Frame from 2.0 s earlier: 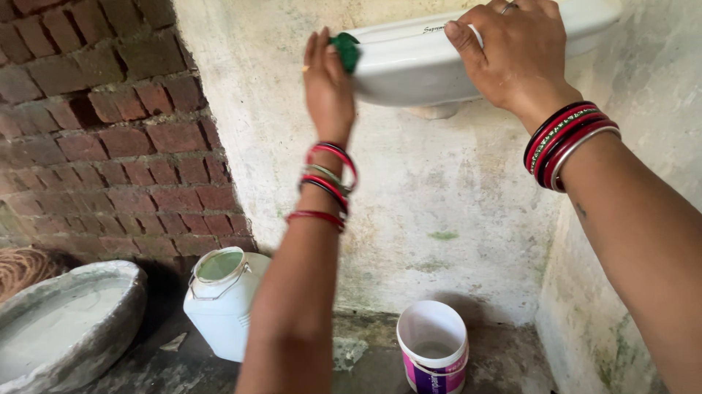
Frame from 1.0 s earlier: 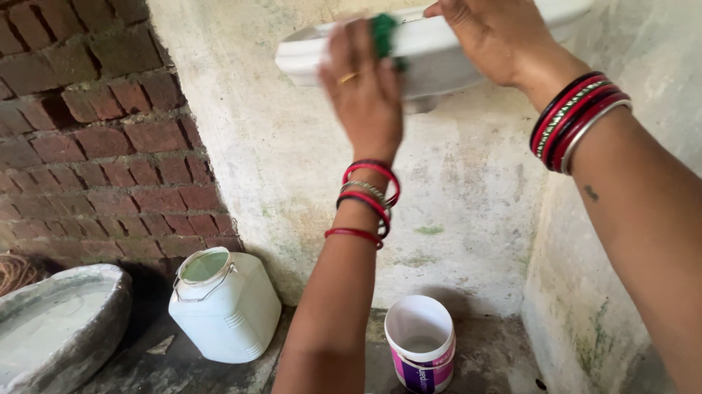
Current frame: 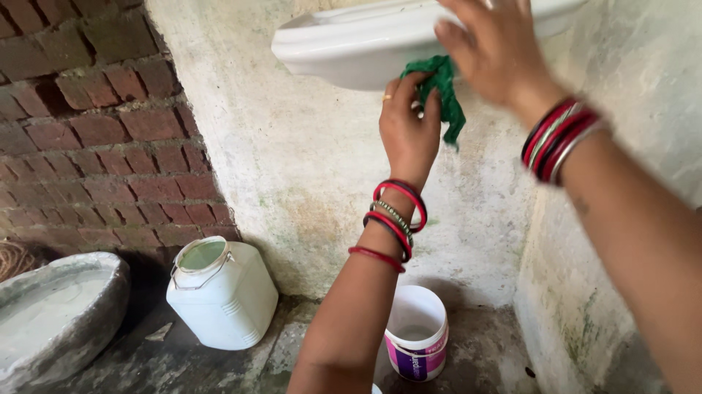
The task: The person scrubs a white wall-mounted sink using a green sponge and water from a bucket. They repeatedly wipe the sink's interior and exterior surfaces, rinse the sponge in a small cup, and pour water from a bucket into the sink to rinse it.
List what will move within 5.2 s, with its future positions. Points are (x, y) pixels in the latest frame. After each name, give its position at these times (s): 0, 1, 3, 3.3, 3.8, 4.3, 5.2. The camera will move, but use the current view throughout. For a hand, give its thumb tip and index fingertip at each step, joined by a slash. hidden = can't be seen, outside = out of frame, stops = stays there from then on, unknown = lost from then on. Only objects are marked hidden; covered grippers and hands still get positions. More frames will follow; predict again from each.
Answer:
green scrubbing sponge cloth: (440, 90) (538, 34) hidden (291, 30) (357, 70) hidden hidden
left hand: (434, 92)/(426, 77) (402, 16)/(401, 23) (364, 8)/(361, 8) (274, 17)/(292, 21) (423, 10)/(416, 7) (387, 15)/(381, 20) (429, 1)/(422, 15)
right hand: (447, 37)/(448, 1) (554, 33)/(570, 22) outside/(390, 6) (394, 16)/outside (434, 62)/outside (432, 73)/outside (460, 40)/outside

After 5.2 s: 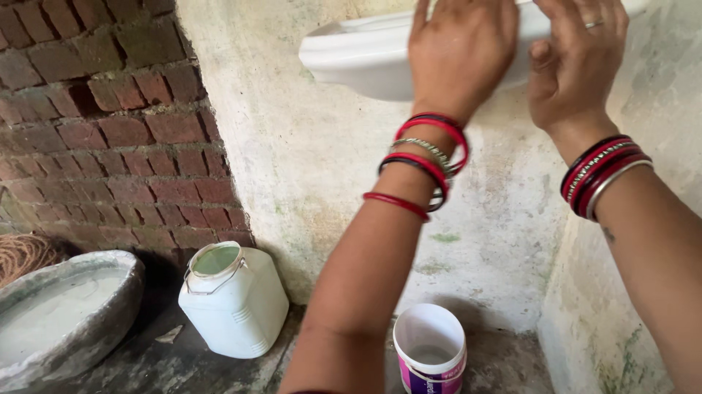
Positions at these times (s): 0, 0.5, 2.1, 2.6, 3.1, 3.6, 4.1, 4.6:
green scrubbing sponge cloth: hidden hidden hidden hidden (435, 227) (363, 393) hidden hidden
left hand: (500, 6)/(488, 21) (368, 20)/(383, 30) (403, 22)/(398, 35) (431, 35)/(423, 42) unknown
right hand: (547, 50)/(531, 3) (540, 46)/(533, 8) (593, 62)/outside (519, 87)/(561, 48) (428, 236)/(429, 220) outside/(362, 383) outside outside

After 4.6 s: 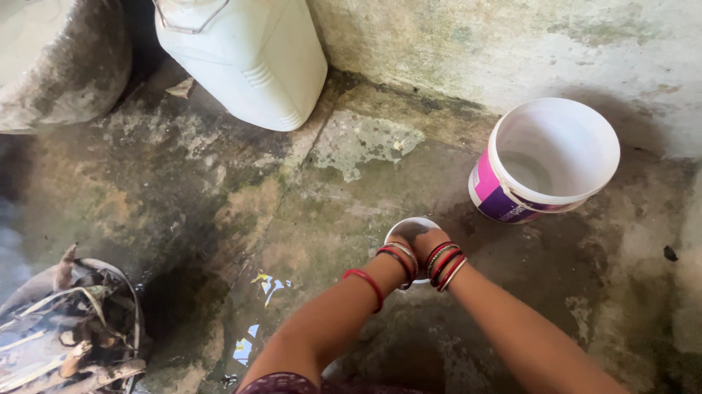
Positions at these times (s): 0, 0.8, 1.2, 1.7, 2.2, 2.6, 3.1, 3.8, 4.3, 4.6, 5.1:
small white tub with pink label: (414, 245) (421, 256) (410, 257) (436, 278) outside hidden hidden hidden hidden hidden hidden
left hand: (412, 265)/(410, 260) (406, 276)/(401, 276) (412, 288)/(411, 283) (434, 323)/(433, 305) outside/(611, 382) unknown
right hand: (415, 254)/(414, 249) (411, 295)/(419, 289) (427, 294)/(425, 295) (463, 333)/(451, 336) outside unknown

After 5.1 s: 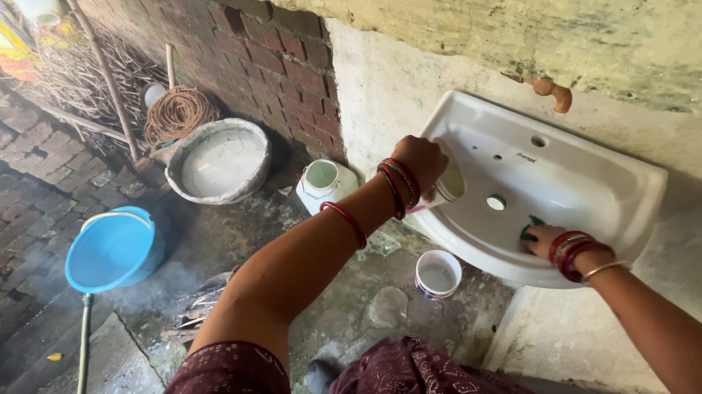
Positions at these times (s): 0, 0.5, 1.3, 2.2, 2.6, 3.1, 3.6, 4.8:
green scrubbing sponge cloth: (532, 231) (476, 218) (485, 217) (484, 208) (482, 210) (482, 209) (479, 212) (464, 201)
small white tub with pink label: (435, 178) (419, 165) (424, 164) (427, 159) (427, 158) (435, 157) (424, 162) (422, 168)
left hand: (425, 198)/(423, 171) (422, 185)/(405, 157) (426, 185)/(420, 153) (427, 182)/(423, 150) (428, 179)/(424, 150) (438, 174)/(435, 145) (443, 171)/(449, 157) (445, 167)/(451, 159)
right hand: (518, 243)/(519, 235) (474, 219)/(476, 214) (483, 217)/(488, 214) (483, 209)/(487, 205) (481, 210)/(487, 206) (481, 209)/(487, 206) (477, 211)/(482, 210) (468, 206)/(471, 205)

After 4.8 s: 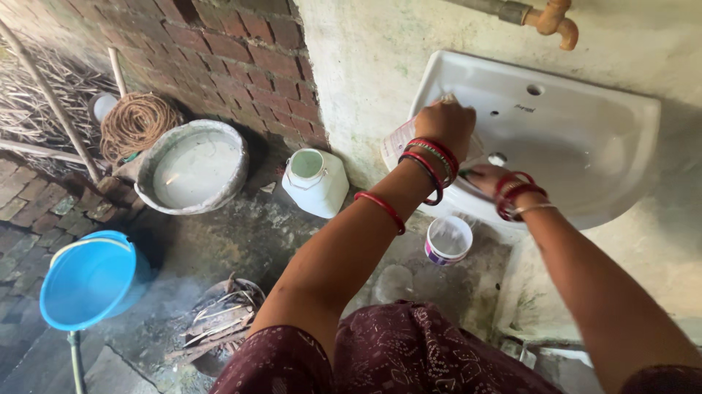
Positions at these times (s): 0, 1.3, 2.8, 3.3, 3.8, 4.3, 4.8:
green scrubbing sponge cloth: (466, 174) (518, 198) hidden (569, 180) (497, 197) (484, 187) (513, 183)
small white tub with pink label: (430, 140) (457, 87) (597, 111) (510, 131) (456, 116) (462, 110) (475, 114)
left hand: (454, 136)/(459, 127) (512, 98)/(510, 90) (667, 114)/(665, 105) (571, 138)/(568, 134) (490, 123)/(486, 113) (475, 121)/(474, 109) (474, 123)/(475, 115)
right hand: (471, 178)/(473, 178) (524, 198)/(518, 193) (565, 204)/(560, 203) (579, 185)/(573, 183) (506, 204)/(503, 196) (477, 191)/(475, 190) (495, 197)/(497, 198)

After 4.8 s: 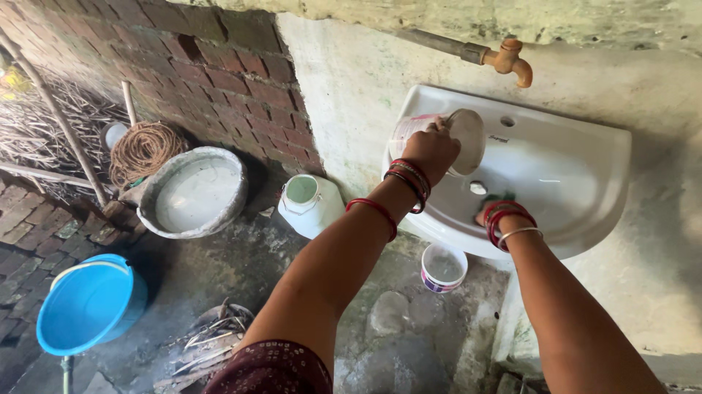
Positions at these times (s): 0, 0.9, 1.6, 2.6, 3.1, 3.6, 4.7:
green scrubbing sponge cloth: (491, 202) (459, 211) (415, 162) hidden hidden hidden hidden
small white tub with pink label: (441, 142) (500, 164) (486, 131) (488, 161) (480, 144) (457, 106) (485, 130)
left hand: (440, 150)/(442, 142) (460, 176)/(455, 160) (430, 190)/(430, 184) (446, 184)/(445, 187) (440, 174)/(443, 175) (438, 171)/(439, 175) (437, 167)/(439, 170)
right hand: (474, 216)/(478, 217) (537, 155)/(516, 128) (496, 118)/(471, 107) (520, 182)/(511, 163) (492, 123)/(511, 112) (487, 87)/(490, 99) (529, 126)/(517, 142)

